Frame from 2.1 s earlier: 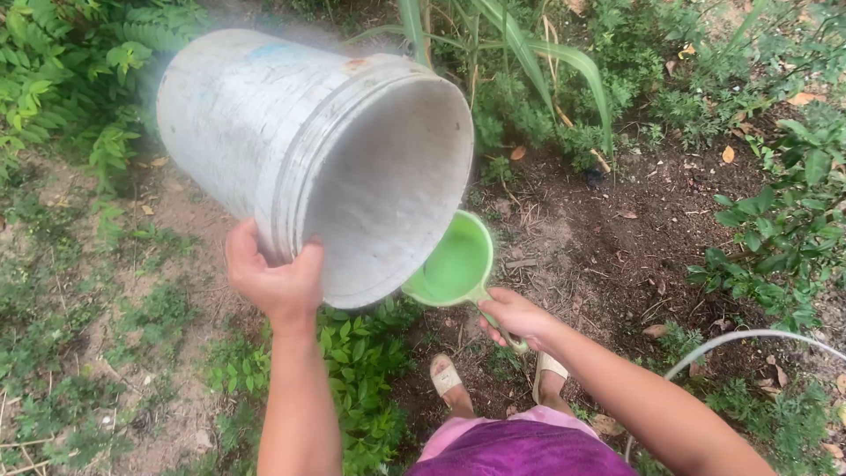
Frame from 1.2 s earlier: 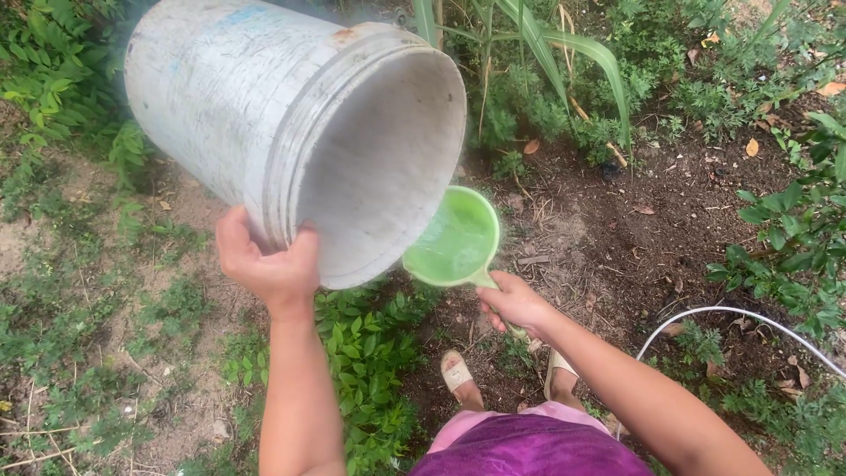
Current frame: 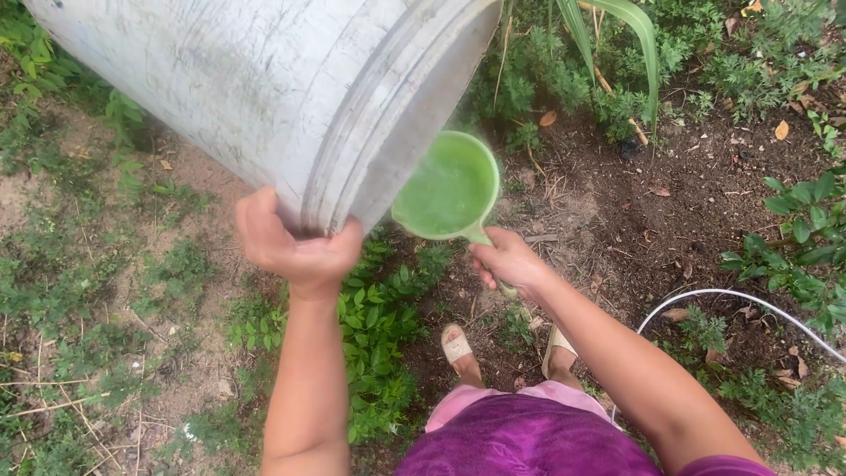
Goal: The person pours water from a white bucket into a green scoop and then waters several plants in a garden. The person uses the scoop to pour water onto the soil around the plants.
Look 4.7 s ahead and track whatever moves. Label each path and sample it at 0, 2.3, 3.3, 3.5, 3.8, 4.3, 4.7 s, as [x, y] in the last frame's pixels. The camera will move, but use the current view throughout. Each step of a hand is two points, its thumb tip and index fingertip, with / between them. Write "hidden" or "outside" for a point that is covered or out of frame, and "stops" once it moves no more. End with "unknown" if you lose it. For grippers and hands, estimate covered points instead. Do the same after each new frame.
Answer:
white bucket: [284, 86] [714, 432] stops
green plastic scoop: [447, 188] outside outside outside outside outside outside
left hand: [321, 201]/[301, 210] [640, 404]/[620, 385] outside outside outside outside outside
right hand: [473, 250]/[470, 251] outside [828, 424]/[826, 420] [832, 318]/[796, 319] outside outside outside

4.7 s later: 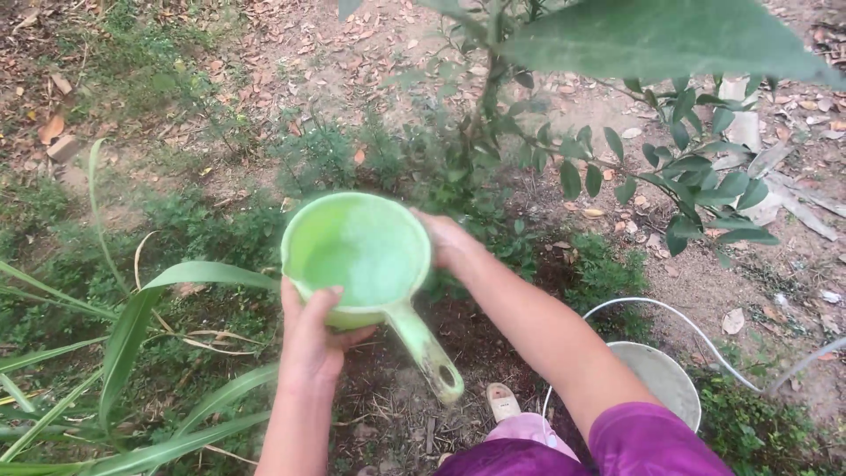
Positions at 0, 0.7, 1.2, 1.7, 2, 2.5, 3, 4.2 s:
green plastic scoop: [357, 259] [359, 251] [372, 266] [343, 296] [362, 287] [377, 273] [357, 281] [332, 299]
left hand: [339, 287]/[295, 261] [340, 281]/[312, 255] [355, 295]/[309, 265] [327, 333]/[292, 291] [341, 327]/[309, 276] [354, 311]/[331, 276] [339, 322]/[309, 285] [316, 342]/[293, 304]
right hand: [413, 199]/[412, 218] [471, 116]/[469, 118] [420, 204]/[419, 225] [471, 96]/[465, 103] [461, 190]/[454, 203] [443, 193]/[445, 219] [516, 99]/[502, 106] [430, 129]/[427, 150]

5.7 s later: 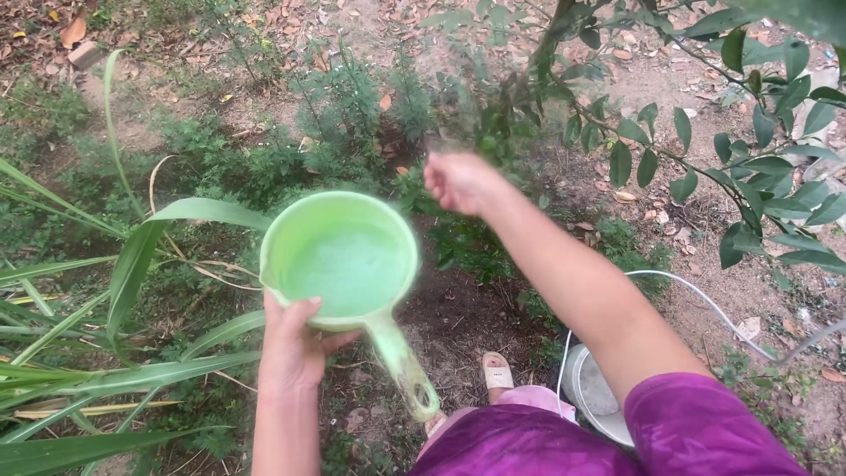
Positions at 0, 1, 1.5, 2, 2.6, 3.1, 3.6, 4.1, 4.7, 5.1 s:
green plastic scoop: [340, 260] [347, 254] [392, 239] [368, 242] [392, 238] [368, 240] [378, 244] [384, 270] [355, 253] [384, 213]
left hand: [325, 302]/[281, 252] [327, 296]/[298, 255] [372, 279]/[328, 227] [349, 282]/[320, 240] [375, 274]/[332, 227] [347, 275]/[319, 244] [374, 280]/[329, 256] [379, 324]/[338, 297] outside outside
right hand: [430, 158]/[427, 179] [505, 22]/outside [454, 191]/[448, 208] [471, 158]/[463, 177] [456, 190]/[455, 206] [433, 93]/[435, 116] [436, 201]/[449, 248] [444, 306]/[437, 316] [408, 318]/[392, 325] [416, 284]/[403, 286]

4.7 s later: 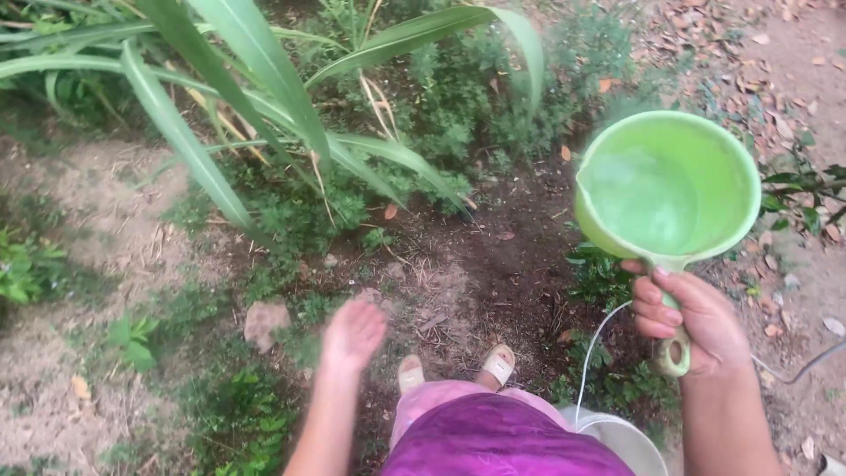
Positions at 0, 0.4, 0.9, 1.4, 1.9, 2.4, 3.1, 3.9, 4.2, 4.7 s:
green plastic scoop: [668, 186] [733, 178] [742, 101] outside outside outside outside outside outside outside
left hand: [360, 301]/[367, 301] [325, 269]/[336, 271] outside outside outside outside outside outside outside outside
right hand: [653, 275]/[625, 267] [687, 256]/[663, 247] [701, 173]/[681, 166] [720, 37]/[705, 35] outside outside outside outside outside outside

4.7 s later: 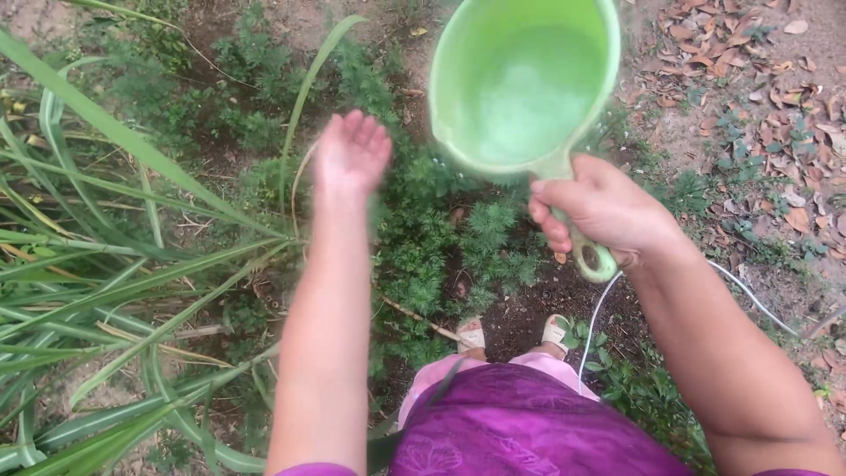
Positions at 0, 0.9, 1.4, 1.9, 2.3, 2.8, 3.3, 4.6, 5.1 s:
green plastic scoop: [525, 79] [536, 80] [498, 87] [673, 102] [673, 124] [677, 154] [800, 177] [783, 183] [669, 173]
left hand: [332, 117]/[353, 115] [134, 29]/[153, 15] [400, 137]/[418, 132] outside [448, 53]/[467, 61] [511, 172]/[526, 180] outside outside [491, 174]/[503, 183]
right hand: [534, 197]/[527, 196] [532, 186]/[541, 207] [511, 201]/[502, 202] [633, 212]/[620, 207] [637, 242]/[637, 242] [645, 275]/[626, 267] [723, 287]/[713, 278] [711, 292]/[713, 290] [638, 303]/[634, 302]

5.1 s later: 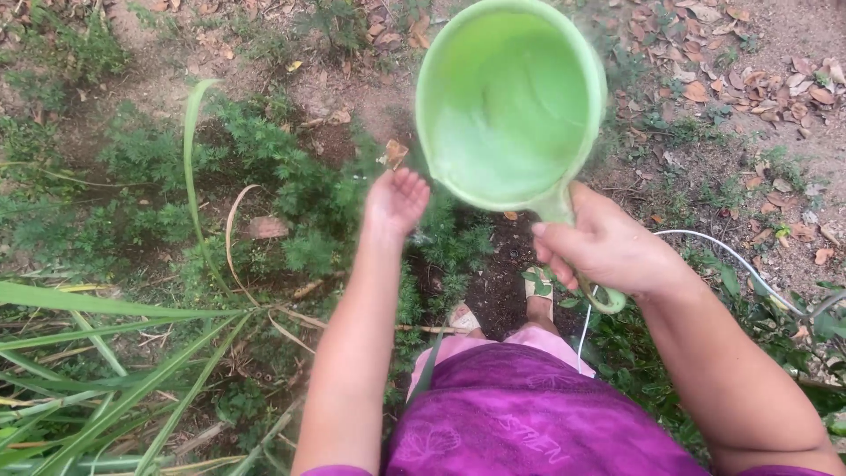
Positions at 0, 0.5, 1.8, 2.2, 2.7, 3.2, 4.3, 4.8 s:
green plastic scoop: [510, 106] [419, 135] [311, 175] [338, 154] [262, 235] [210, 256] [261, 279] [328, 156]
left hand: [386, 170]/[400, 174] [349, 206]/[350, 215] [279, 270]/[288, 267] [34, 288]/[66, 279] [221, 334]/[226, 327] [218, 354]/[223, 352] [303, 327]/[312, 310] [209, 255]/[248, 231]
right hand: [539, 232]/[537, 233] [474, 244]/[468, 243] [387, 269]/[391, 271] [405, 251]/[407, 251] [361, 304]/[368, 306] [319, 321]/[324, 322] [366, 330]/[383, 337] [409, 249]/[422, 253]

